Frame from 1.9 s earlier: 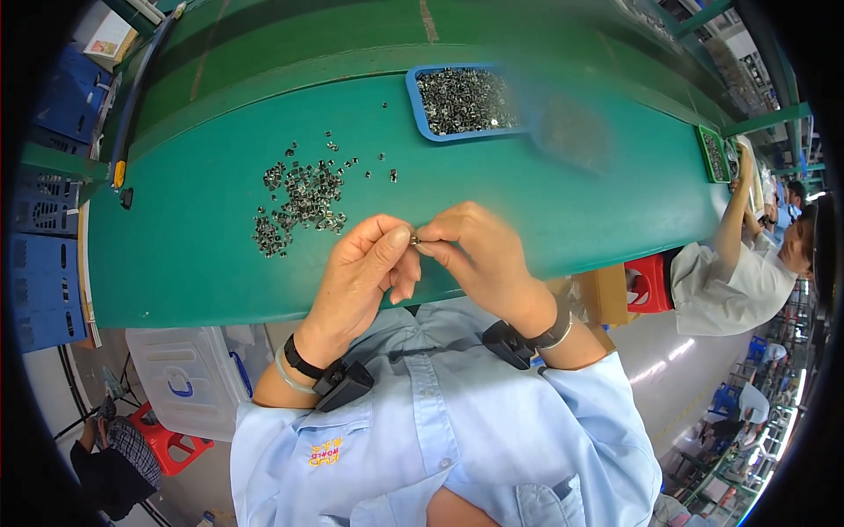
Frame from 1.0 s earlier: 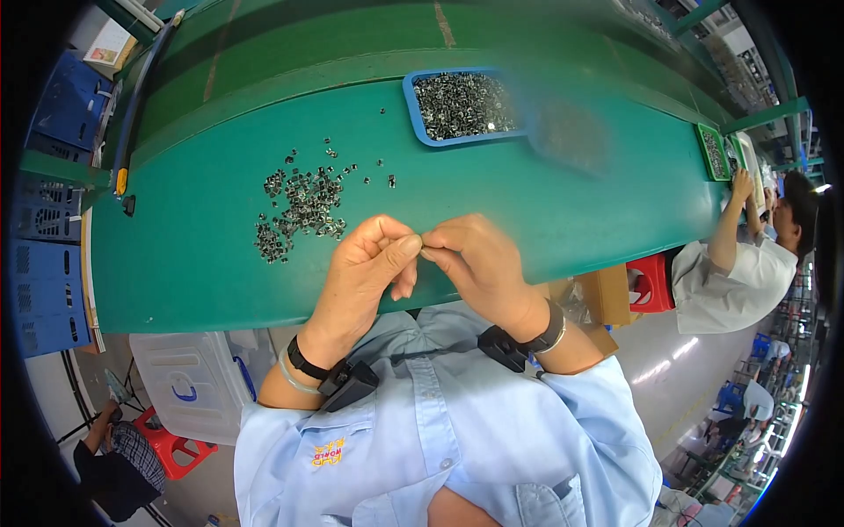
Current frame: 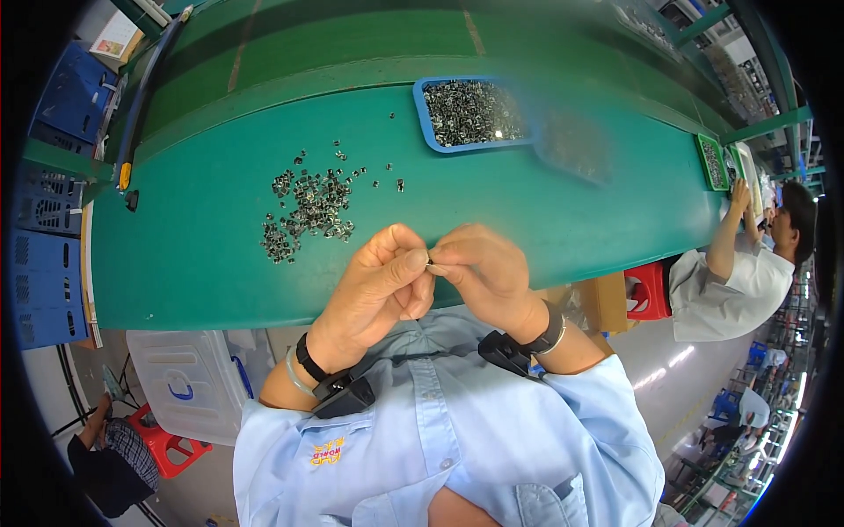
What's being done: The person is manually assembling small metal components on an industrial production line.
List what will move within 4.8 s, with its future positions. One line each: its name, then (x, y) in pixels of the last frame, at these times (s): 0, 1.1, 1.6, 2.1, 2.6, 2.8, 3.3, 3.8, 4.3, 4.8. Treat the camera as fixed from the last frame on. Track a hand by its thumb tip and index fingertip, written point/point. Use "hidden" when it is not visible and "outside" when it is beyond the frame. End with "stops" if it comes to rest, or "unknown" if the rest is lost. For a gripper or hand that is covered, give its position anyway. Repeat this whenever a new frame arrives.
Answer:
small black metal component: (400, 182) (400, 182) (400, 182) (400, 182) (400, 203) (406, 207) (424, 221) (428, 232) (430, 251) (432, 251)
small black metal component: (392, 115) (392, 115) (409, 131) (428, 149) hidden hidden hidden (425, 219) stops
left hand: (410, 245)/(418, 257) (394, 232)/(402, 237) (403, 242)/(410, 247) (393, 237)/(401, 242) (389, 216)/(401, 216) (392, 206)/(404, 206) (408, 215)/(420, 222) (418, 231)/(428, 234) (414, 245)/(421, 255) (411, 241)/(424, 253)
right hand: (432, 265)/(436, 257) (494, 123)/(498, 113) (405, 120)/(404, 113) (449, 155)/(443, 140) (411, 207)/(410, 195) (411, 212)/(406, 200) (429, 232)/(430, 213) (436, 242)/(439, 228) (433, 261)/(438, 250) (435, 260)/(440, 248)

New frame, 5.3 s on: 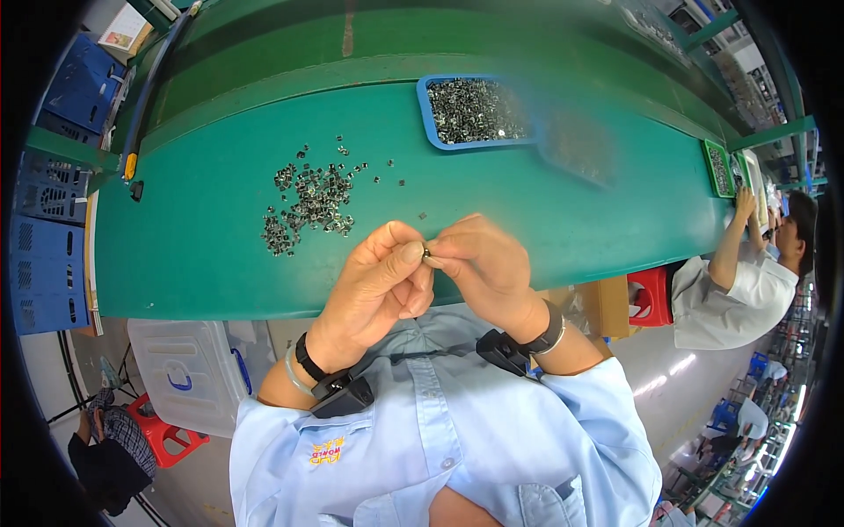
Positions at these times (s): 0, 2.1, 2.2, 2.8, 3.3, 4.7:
small black metal component: (422, 215) (414, 238) (415, 238) (426, 243) (433, 235) hidden
left hand: (408, 239)/(419, 248) (402, 233)/(416, 243) (403, 234)/(417, 245) (415, 235)/(419, 247) (414, 233)/(420, 245) (377, 233)/(392, 239)
right hand: (430, 259)/(434, 250) (425, 248)/(427, 233) (425, 248)/(427, 233) (434, 253)/(436, 241) (441, 245)/(445, 235) (414, 191)/(411, 176)

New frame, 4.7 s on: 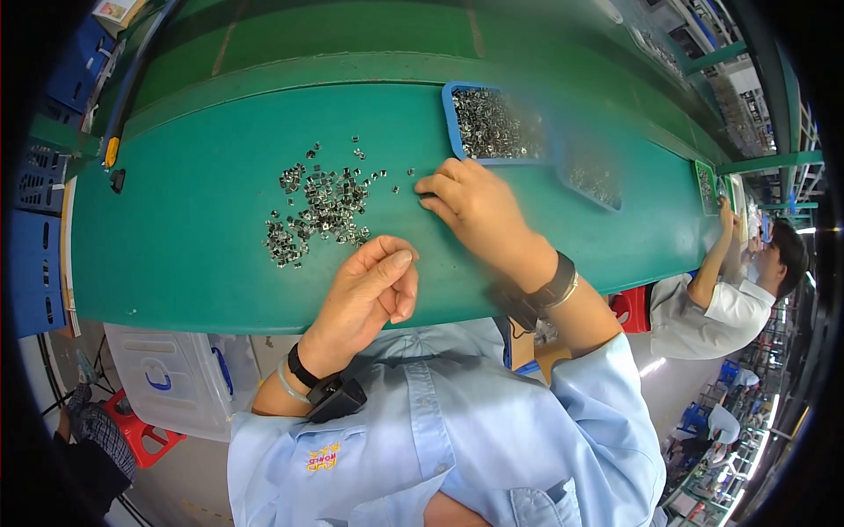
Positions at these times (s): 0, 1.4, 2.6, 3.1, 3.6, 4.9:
small black metal component: (419, 195) (463, 265) (469, 272) hidden hidden hidden
small black metal component: (410, 171) (410, 171) (410, 171) (410, 171) (416, 198) (454, 255)
left hand: (399, 249)/(412, 256) (443, 253)/(449, 262) (443, 261)/(454, 262) (399, 252)/(412, 251) (406, 249)/(423, 244) (440, 251)/(448, 257)
right hand: (432, 203)/(430, 187) (456, 272)/(464, 264) (459, 277)/(464, 269) (487, 147)/(488, 131) (422, 212)/(421, 204) (458, 264)/(466, 253)

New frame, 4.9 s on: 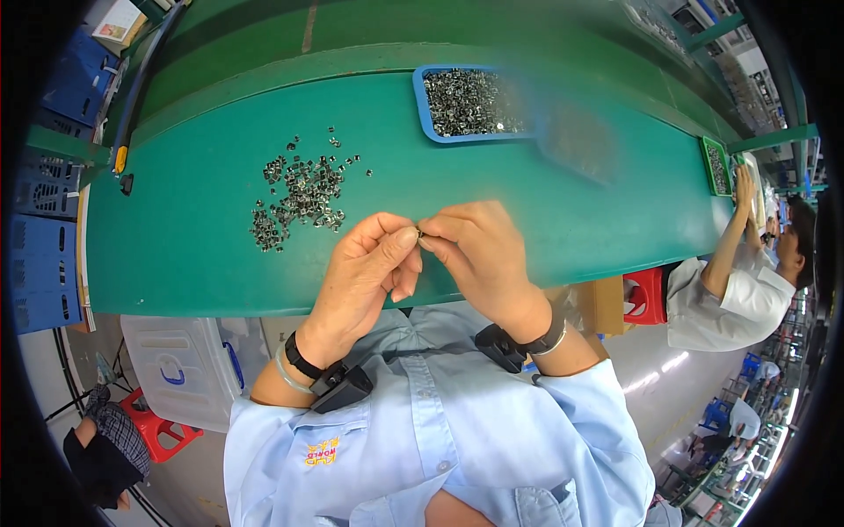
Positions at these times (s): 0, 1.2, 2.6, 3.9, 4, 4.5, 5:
small black metal component: (368, 173) (368, 173) (368, 173) (404, 233) (409, 237) (418, 245) (419, 246)
right hand: (428, 241)/(431, 228) (428, 243)/(428, 234) (436, 239)/(440, 229) (409, 246)/(415, 228) (414, 250)/(419, 234) (427, 252)/(430, 240) (430, 257)/(430, 248)

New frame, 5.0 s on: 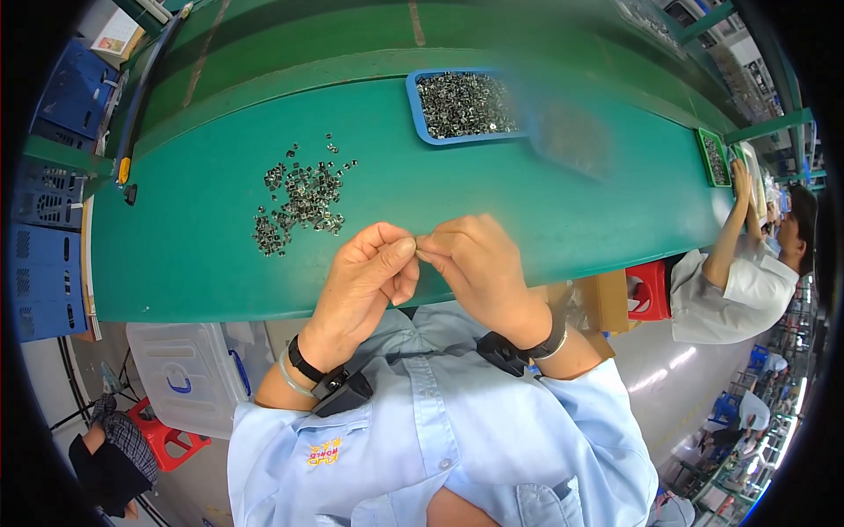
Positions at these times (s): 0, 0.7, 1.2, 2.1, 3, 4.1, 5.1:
small black metal component: (353, 162) (353, 162) (353, 162) (349, 164) (401, 233) (398, 233) (403, 226)
left hand: (405, 240)/(410, 247) (391, 240)/(405, 249) (389, 241)/(404, 245) (370, 228)/(383, 234) (387, 228)/(403, 234) (388, 229)/(394, 238) (380, 229)/(390, 237)
right hand: (427, 257)/(426, 246) (417, 261)/(421, 247) (414, 259)/(416, 252) (372, 164)/(363, 155) (414, 240)/(410, 226) (413, 242)/(411, 234) (418, 235)/(418, 226)

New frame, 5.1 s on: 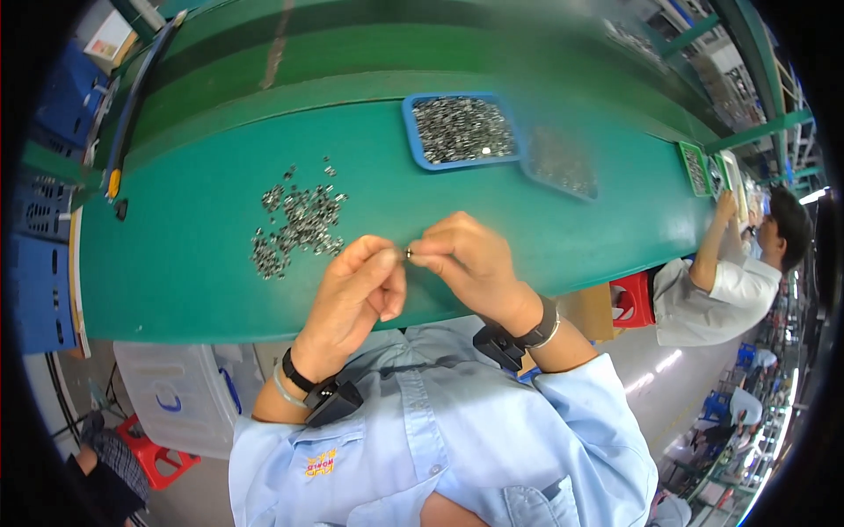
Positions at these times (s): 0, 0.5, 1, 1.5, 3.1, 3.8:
small black metal component: (326, 158) (326, 158) (330, 171) (393, 250) (415, 268) (411, 270)
left hand: (386, 253)/(393, 261) (369, 253)/(379, 257) (364, 251)/(378, 257) (374, 244)/(394, 258) (393, 258)/(411, 265) (393, 259)/(403, 269)
right hand: (420, 258)/(421, 251) (396, 143)/(392, 130) (345, 175)/(340, 162) (404, 257)/(396, 243) (420, 275)/(423, 265) (416, 275)/(418, 267)

